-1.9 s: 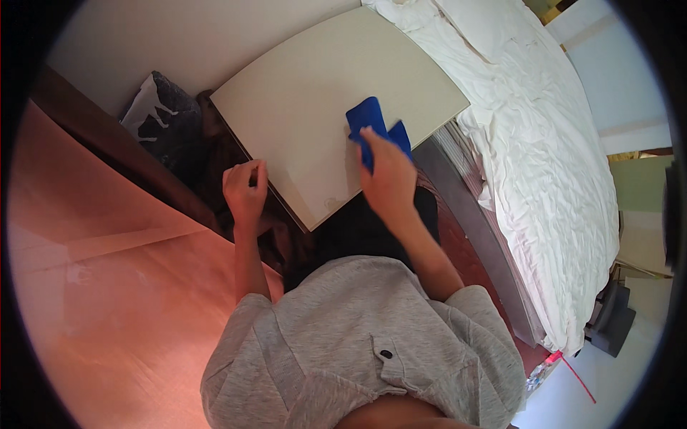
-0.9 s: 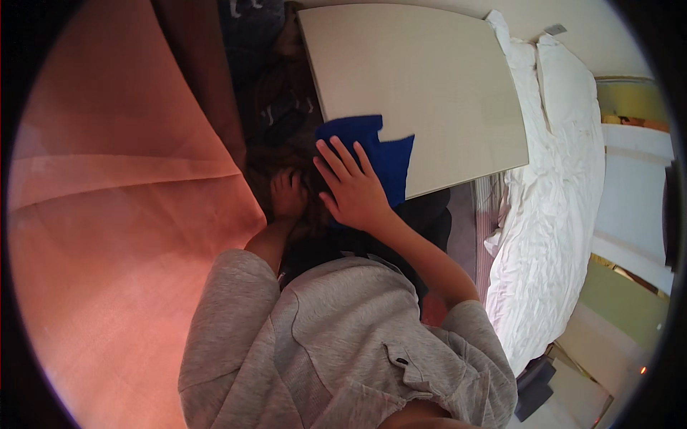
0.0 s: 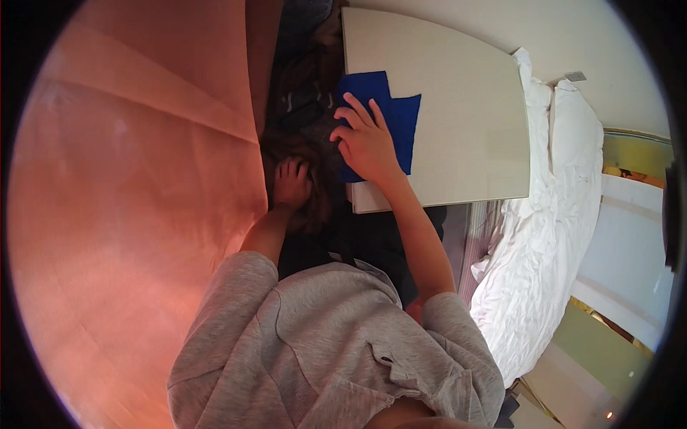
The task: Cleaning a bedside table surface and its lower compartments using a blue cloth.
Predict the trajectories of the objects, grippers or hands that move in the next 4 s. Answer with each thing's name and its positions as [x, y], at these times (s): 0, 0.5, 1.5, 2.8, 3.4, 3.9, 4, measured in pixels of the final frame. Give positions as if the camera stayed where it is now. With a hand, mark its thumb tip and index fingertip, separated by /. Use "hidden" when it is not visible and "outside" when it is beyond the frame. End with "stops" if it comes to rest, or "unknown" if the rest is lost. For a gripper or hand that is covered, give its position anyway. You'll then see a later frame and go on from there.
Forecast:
blue cloth: [378, 123] [382, 133] [382, 176] [487, 189] [504, 185] [509, 187] [511, 183]
right hand: [341, 139]/[340, 138] [346, 145]/[347, 148] [350, 210]/[337, 196] [490, 182]/[506, 179] [517, 171]/[527, 172] [517, 162]/[527, 165] [517, 154]/[527, 158]

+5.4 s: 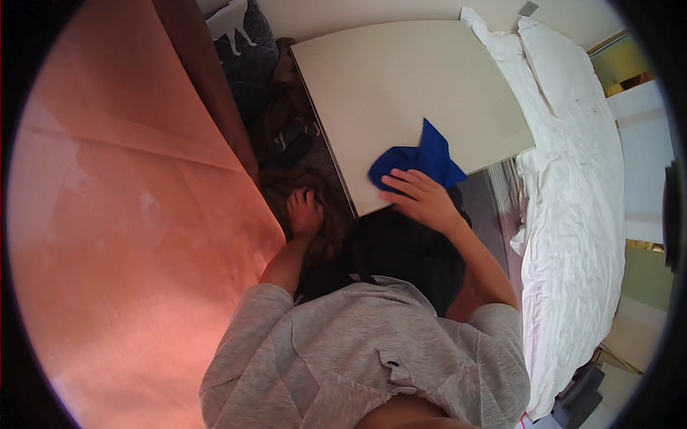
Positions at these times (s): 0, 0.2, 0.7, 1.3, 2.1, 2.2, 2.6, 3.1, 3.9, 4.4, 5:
blue cloth: [419, 163] [431, 175] [442, 261] [419, 267] [417, 240] [418, 242] [419, 260] [430, 251] [309, 189] [354, 204] [328, 184]
left hand: [315, 204]/[310, 189] [308, 192]/[301, 182] [431, 275]/[435, 242] [434, 258]/[428, 244] [409, 233]/[406, 220] [405, 227]/[402, 214] [398, 216]/[395, 200] [427, 257]/[429, 237] [301, 200]/[315, 179] [356, 205]/[358, 195] [348, 203]/[354, 197]
right hand: [401, 213]/[381, 190] [428, 210]/[417, 188] [473, 250]/[473, 222] [437, 259]/[425, 249] [433, 254]/[424, 224] [428, 265]/[424, 228] [447, 287]/[439, 234] [450, 271]/[449, 230] [405, 190]/[406, 157] [410, 136]/[409, 123] [403, 135]/[403, 124]

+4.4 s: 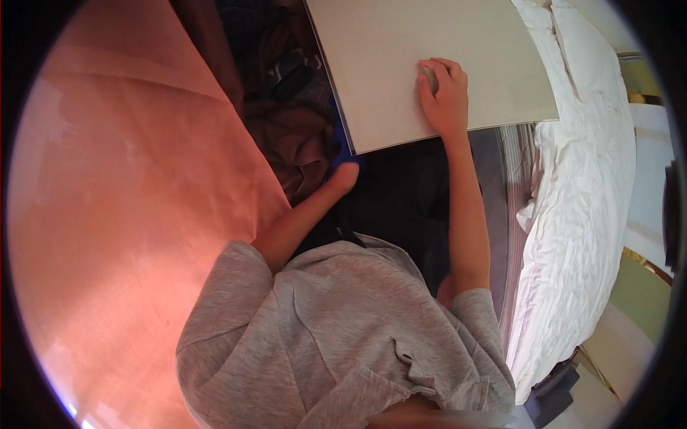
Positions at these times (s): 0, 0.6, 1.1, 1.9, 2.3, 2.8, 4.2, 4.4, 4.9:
blue cloth: [342, 148] [313, 125] [336, 123] [299, 105] [307, 116] hidden hidden [275, 76] [262, 86]
left hand: [345, 148]/[348, 138] [335, 146]/[342, 140] [329, 136]/[335, 134] [323, 118]/[329, 107] [324, 105]/[340, 103] [300, 58]/[319, 57] [266, 50]/[288, 47] [285, 69]/[302, 62] [326, 109]/[340, 81]
right hand: [409, 70]/[409, 55] [401, 67]/[401, 55] [400, 68]/[399, 55] [396, 65]/[396, 54] [407, 70]/[406, 59] [402, 68]/[403, 58] [386, 57]/[382, 51] [402, 65]/[400, 61] [372, 98]/[357, 89]

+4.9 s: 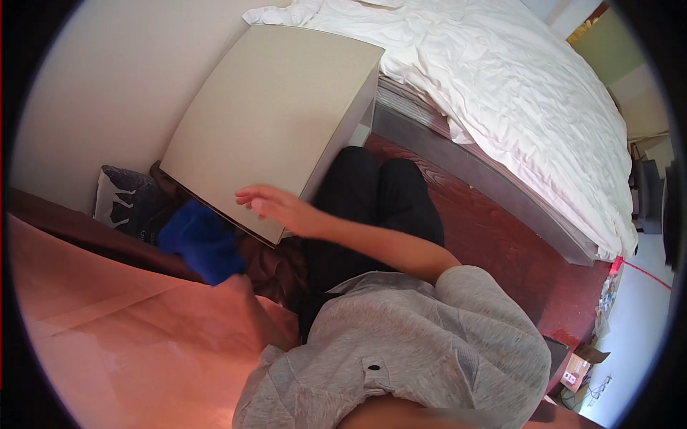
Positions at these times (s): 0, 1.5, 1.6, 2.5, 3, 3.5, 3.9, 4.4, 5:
blue cloth: [202, 240] [351, 113] [350, 113] [310, 176] [372, 116] [320, 191] [371, 88] [333, 169] [308, 205]
left hand: [246, 224]/[240, 200] [229, 175]/[213, 160] [225, 175]/[211, 160] unknown
right hand: [255, 198]/[247, 199] [329, 107]/[340, 110] [328, 107]/[338, 112] [319, 146]/[315, 155] [367, 106]/[352, 112] [324, 163]/[307, 177] [365, 82]/[356, 91] [342, 143]/[324, 151] [293, 197]/[300, 195]

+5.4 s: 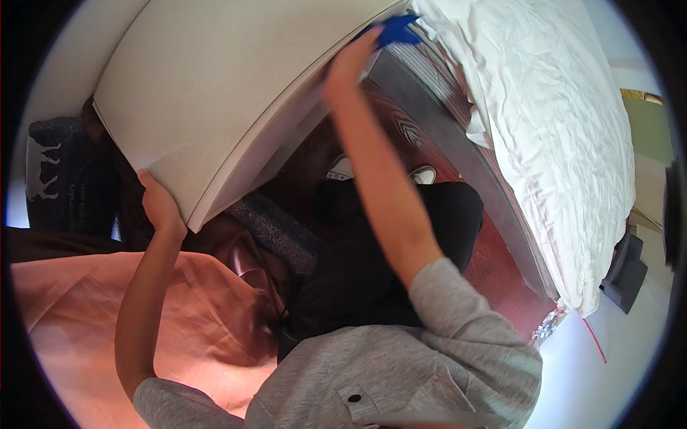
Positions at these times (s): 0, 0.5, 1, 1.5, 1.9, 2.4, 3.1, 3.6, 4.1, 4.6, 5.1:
blue cloth: [386, 34] [351, 75] [311, 117] [350, 92] [419, 42] [431, 41] [401, 52] [397, 62] [381, 90] [249, 227] [261, 202]
left hand: [138, 173]/[162, 177] [147, 165]/[170, 165] [142, 168]/[164, 169] [158, 185]/[179, 167] [261, 219]/[240, 212] [269, 229]/[254, 227] [254, 236]/[243, 230] [262, 224]/[245, 217] [275, 210]/[246, 205] [253, 248]/[242, 244] [255, 240]/[247, 233]
right hand: [362, 36]/[341, 38] [377, 55]/[352, 51] [326, 104]/[302, 95] [376, 74]/[357, 77] [435, 36]/[416, 37] [423, 44]/[427, 35] [389, 41]/[384, 49] [382, 62]/[387, 51] [393, 122]/[385, 115] [254, 201]/[234, 213] [268, 180]/[248, 189]

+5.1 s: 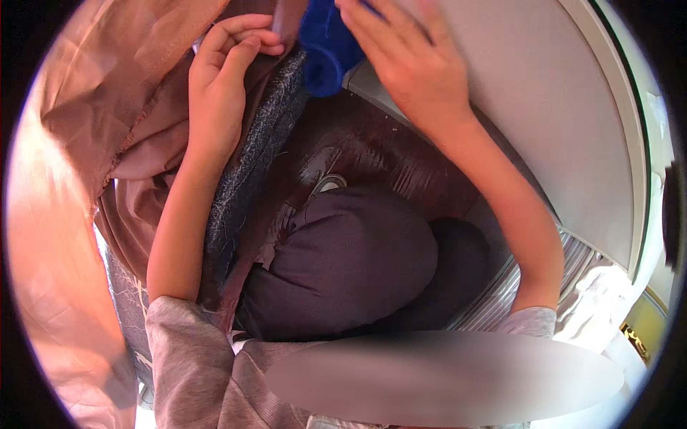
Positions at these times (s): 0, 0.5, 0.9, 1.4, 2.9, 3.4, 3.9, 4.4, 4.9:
blue cloth: [331, 45] [265, 29] [388, 136] [461, 121] [392, 90] [486, 139] [400, 87] [483, 154] [386, 90]
left hand: [251, 40]/[265, 23] [255, 43]/[267, 31] [284, 47]/[297, 30] [298, 59]/[312, 37] [304, 70]/[320, 42] [315, 70]/[332, 41] [309, 75]/[324, 47] [305, 78]/[320, 60] [307, 76]/[318, 68]
right hand: [376, 56]/[360, 17] outside [408, 131]/[401, 115] [449, 129]/[457, 118] [376, 115]/[387, 92] [464, 110]/[480, 103] [391, 113]/[394, 92] [485, 128]/[496, 120] [369, 107]/[367, 90]

